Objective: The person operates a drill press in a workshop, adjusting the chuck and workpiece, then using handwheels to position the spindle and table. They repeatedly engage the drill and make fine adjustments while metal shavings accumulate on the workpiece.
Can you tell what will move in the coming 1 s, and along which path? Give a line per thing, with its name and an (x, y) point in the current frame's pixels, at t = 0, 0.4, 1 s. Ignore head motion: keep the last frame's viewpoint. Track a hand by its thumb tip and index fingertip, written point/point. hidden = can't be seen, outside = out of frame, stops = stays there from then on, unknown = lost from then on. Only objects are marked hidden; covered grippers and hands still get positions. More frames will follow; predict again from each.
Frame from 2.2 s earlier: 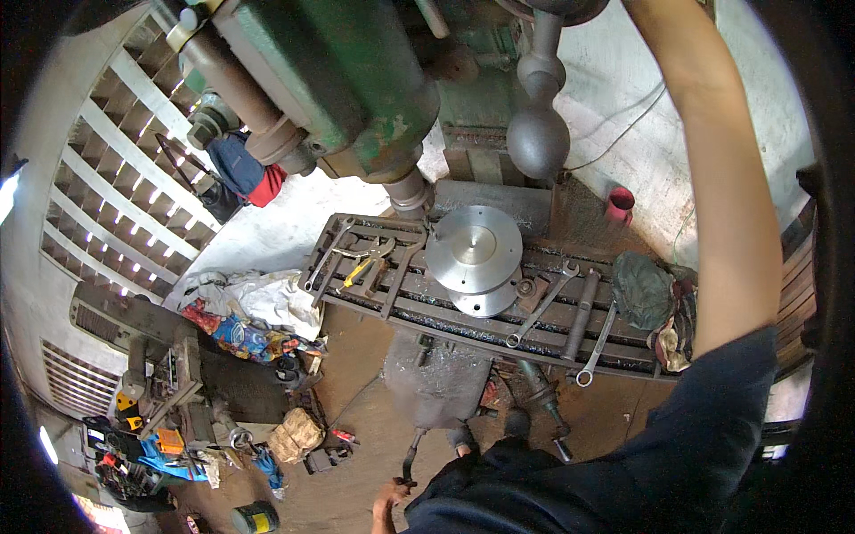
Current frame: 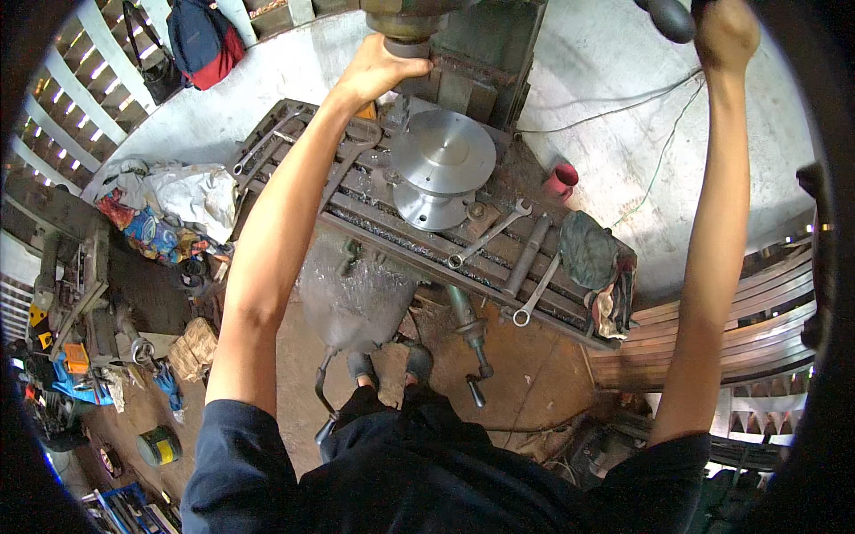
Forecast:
spindle chuck with drill bit: (405, 69) (411, 90) (405, 105)
left hand: (427, 67)/(427, 54) (438, 60)/(431, 55) (447, 59)/(448, 52)

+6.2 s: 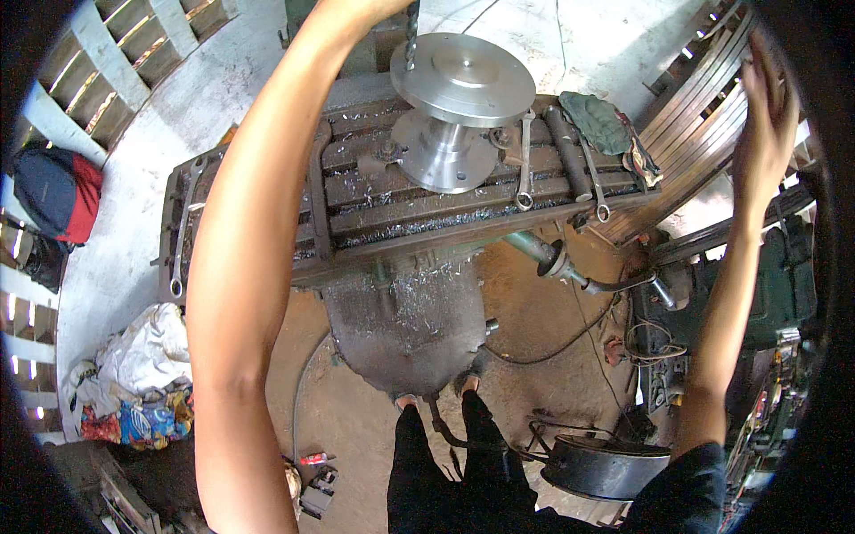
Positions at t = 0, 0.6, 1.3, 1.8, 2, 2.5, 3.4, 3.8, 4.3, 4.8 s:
table lift crank on green shaft: (639, 282) (627, 289) (621, 302) (586, 302) (590, 296) (578, 315) (622, 284) stops
spindle chuck with drill bit: (412, 27) (411, 47) (416, 39) (414, 39) (418, 38) (418, 37) (417, 46) (416, 42) stops

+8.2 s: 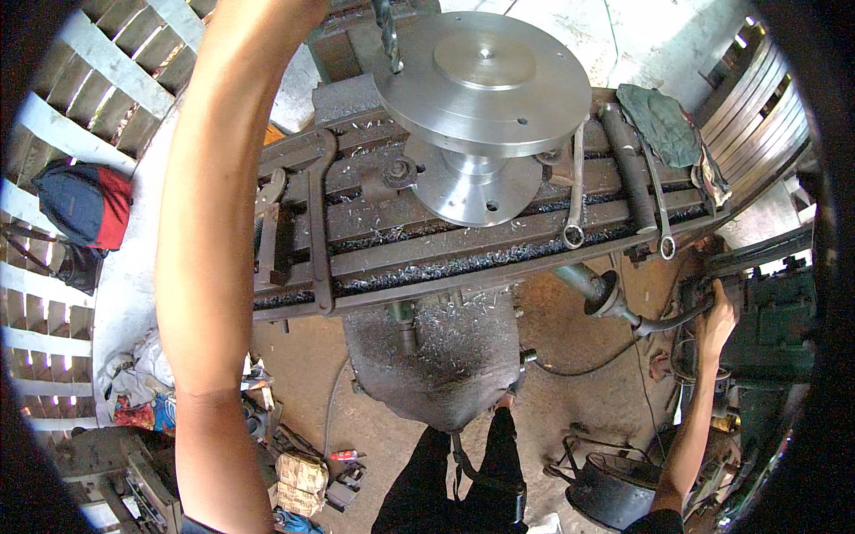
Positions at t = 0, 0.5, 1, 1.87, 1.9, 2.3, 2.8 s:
table lift crank on green shaft: (677, 319) (665, 350) (639, 317) (676, 321) (675, 319) (675, 306) (670, 303)
spindle chuck with drill bit: (387, 29) (391, 25) (389, 22) (385, 21) (385, 23) (385, 23) (377, 7)
right hand: (705, 316)/(720, 281) (677, 376)/(690, 366) (630, 306)/(642, 298) (705, 324)/(712, 296) (709, 308)/(714, 277) (704, 288)/(707, 261) (698, 291)/(704, 258)

